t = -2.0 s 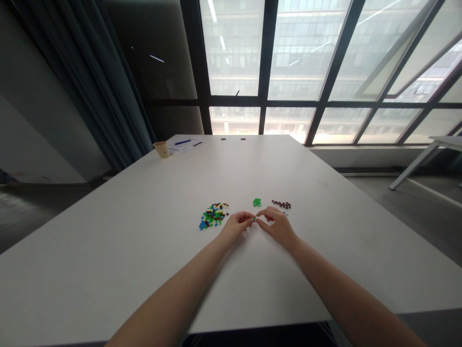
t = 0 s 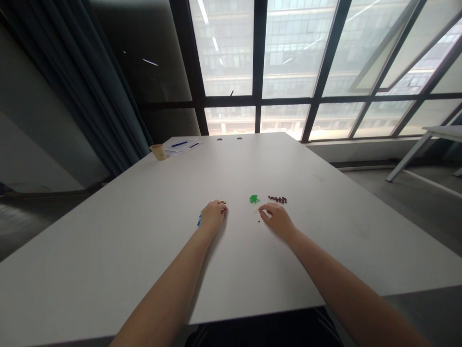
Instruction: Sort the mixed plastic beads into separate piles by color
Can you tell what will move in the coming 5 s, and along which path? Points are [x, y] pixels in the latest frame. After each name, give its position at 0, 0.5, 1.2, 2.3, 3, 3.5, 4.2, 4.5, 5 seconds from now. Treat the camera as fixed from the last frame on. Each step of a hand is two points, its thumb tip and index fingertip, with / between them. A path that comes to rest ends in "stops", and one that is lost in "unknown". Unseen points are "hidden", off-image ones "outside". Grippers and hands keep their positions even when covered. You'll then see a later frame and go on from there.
brown bead: hidden [241, 208] [251, 217] [290, 199] hidden hidden hidden hidden hidden
left hand: [225, 210]/[228, 212] [239, 209]/[244, 206] [250, 217]/[252, 211] [233, 205]/[234, 199] [225, 210]/[225, 211] [244, 208]/[243, 209] [254, 218]/[253, 220] [256, 219]/[255, 222] [256, 220]/[259, 217]
right hand: [263, 211]/[258, 212] [260, 214]/[255, 214] [255, 218]/[250, 217] [292, 198]/[289, 200] [286, 198]/[284, 202] [282, 200]/[280, 204] [257, 219]/[253, 217] stops

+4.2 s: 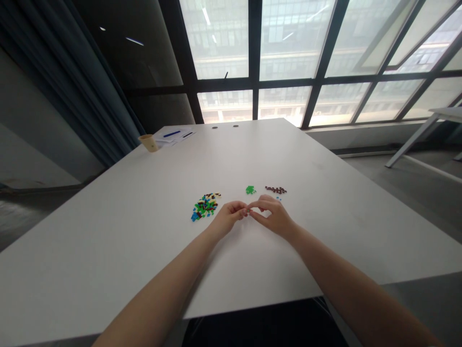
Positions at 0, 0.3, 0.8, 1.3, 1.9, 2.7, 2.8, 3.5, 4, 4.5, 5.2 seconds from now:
green bead: [247, 211] [248, 210] [251, 209] [255, 195] [255, 188] hidden hidden hidden hidden hidden hidden
left hand: [249, 210]/[249, 212] [251, 211]/[250, 214] [252, 212]/[254, 209] [242, 202]/[246, 198] [236, 200]/[235, 195] [218, 207]/[220, 206] [218, 208]/[219, 207] [218, 204]/[222, 205] [247, 208]/[247, 205] [247, 210]/[249, 205] [242, 208]/[251, 202]
right hand: [252, 212]/[248, 210] [251, 213]/[247, 211] [252, 209]/[250, 209] [256, 196]/[254, 196] [257, 189]/[256, 187] [261, 199]/[260, 201] [261, 200]/[259, 202] [254, 209]/[250, 210] [252, 211]/[247, 209] [256, 209]/[255, 210] [251, 209]/[247, 204]

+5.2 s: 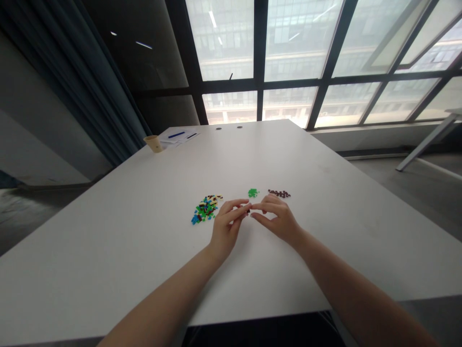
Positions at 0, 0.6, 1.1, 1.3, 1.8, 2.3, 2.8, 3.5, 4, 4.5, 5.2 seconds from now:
brown bead: [248, 212] [250, 211] [279, 189] [295, 186] [291, 193] hidden hidden hidden hidden hidden hidden
pale yellow bead: hidden hidden hidden hidden hidden hidden hidden [244, 207] [247, 211] [250, 207] [255, 209]
left hand: [244, 213]/[253, 206] [248, 212]/[250, 210] [244, 207]/[244, 203] [241, 205]/[242, 203] [222, 193]/[222, 190] [213, 197]/[215, 198] [216, 199]/[217, 199] [245, 206]/[245, 204] [249, 210]/[246, 207] [248, 212]/[245, 206] [217, 193]/[218, 190]
right hand: [253, 215]/[250, 209] [254, 213]/[251, 209] [281, 191]/[279, 190] [296, 187]/[296, 188] [292, 192]/[291, 192] [293, 187]/[291, 191] [291, 188]/[289, 191] [255, 211]/[253, 208] [250, 212]/[251, 210] [255, 208]/[254, 208] [260, 206]/[258, 206]

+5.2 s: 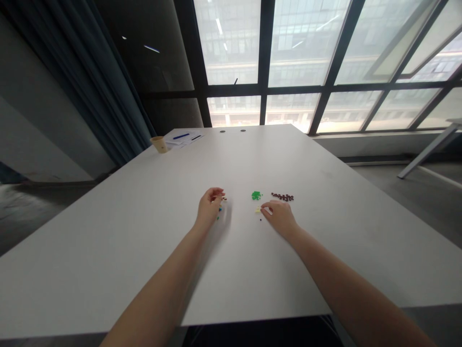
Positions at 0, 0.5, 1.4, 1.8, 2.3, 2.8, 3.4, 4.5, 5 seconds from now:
blue bead: hidden hidden [250, 212] [253, 215] [286, 200] [289, 205] stops
left hand: [222, 195]/[223, 192] [222, 209]/[223, 209] [250, 213]/[247, 211] [255, 216]/[251, 214] [250, 211]/[249, 208] [250, 211]/[248, 207] [215, 197]/[218, 195] [223, 202]/[227, 202] [242, 205]/[240, 202]
right hand: [263, 209]/[261, 209] [270, 203]/[268, 206] [257, 214]/[253, 213] [256, 218]/[253, 218] [286, 200]/[284, 198] [290, 206]/[287, 204] [287, 198]/[288, 204] [282, 199]/[282, 203] [272, 204]/[269, 205]

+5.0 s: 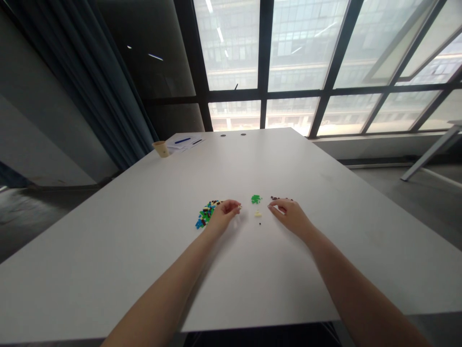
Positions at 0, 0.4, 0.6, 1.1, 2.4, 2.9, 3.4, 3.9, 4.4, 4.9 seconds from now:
pale yellow bead: [240, 206] [253, 217] [255, 216] [261, 218] hidden hidden hidden hidden hidden hidden
brown bead: hidden hidden hidden hidden [231, 200] [245, 212] [251, 219] [277, 196] [286, 196] hidden
left hand: [242, 209]/[240, 206] [254, 218]/[252, 218] [253, 218]/[251, 217] [244, 212]/[243, 211] [228, 204]/[232, 202] [246, 213]/[246, 212] [252, 221]/[250, 220] stops
right hand: [271, 207]/[268, 209] [257, 218]/[253, 216] [258, 216]/[255, 216] [263, 217]/[261, 216] [272, 204]/[269, 205] [264, 213]/[259, 213] [254, 221]/[252, 219] [280, 198]/[277, 197] [287, 196]/[286, 195] [292, 195]/[288, 193]

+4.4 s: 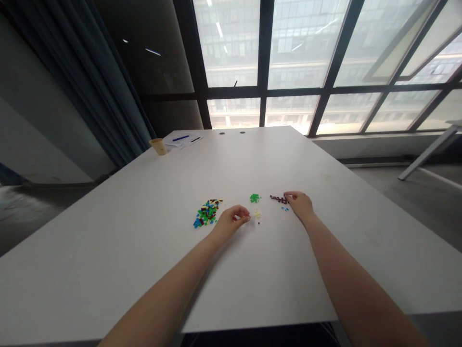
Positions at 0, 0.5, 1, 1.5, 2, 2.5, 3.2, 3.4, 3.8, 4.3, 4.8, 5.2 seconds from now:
left hand: [251, 218]/[249, 217] [249, 217]/[249, 217] [249, 216]/[248, 216] [247, 215]/[247, 215] [247, 216]/[248, 216] [246, 217]/[247, 217] [212, 200]/[216, 198] [219, 204]/[220, 202] [223, 201]/[225, 201] [245, 210]/[246, 210] [248, 215]/[252, 214] [251, 216]/[253, 213]
right hand: [286, 195]/[285, 194] [291, 195]/[287, 192] [282, 203]/[285, 200] [278, 200]/[281, 193] [268, 197]/[282, 189] [284, 203]/[284, 192] [291, 191]/[289, 197] [288, 192]/[286, 197] [278, 195]/[278, 201] [255, 215]/[251, 211] [254, 218]/[249, 211] [258, 212]/[254, 208]

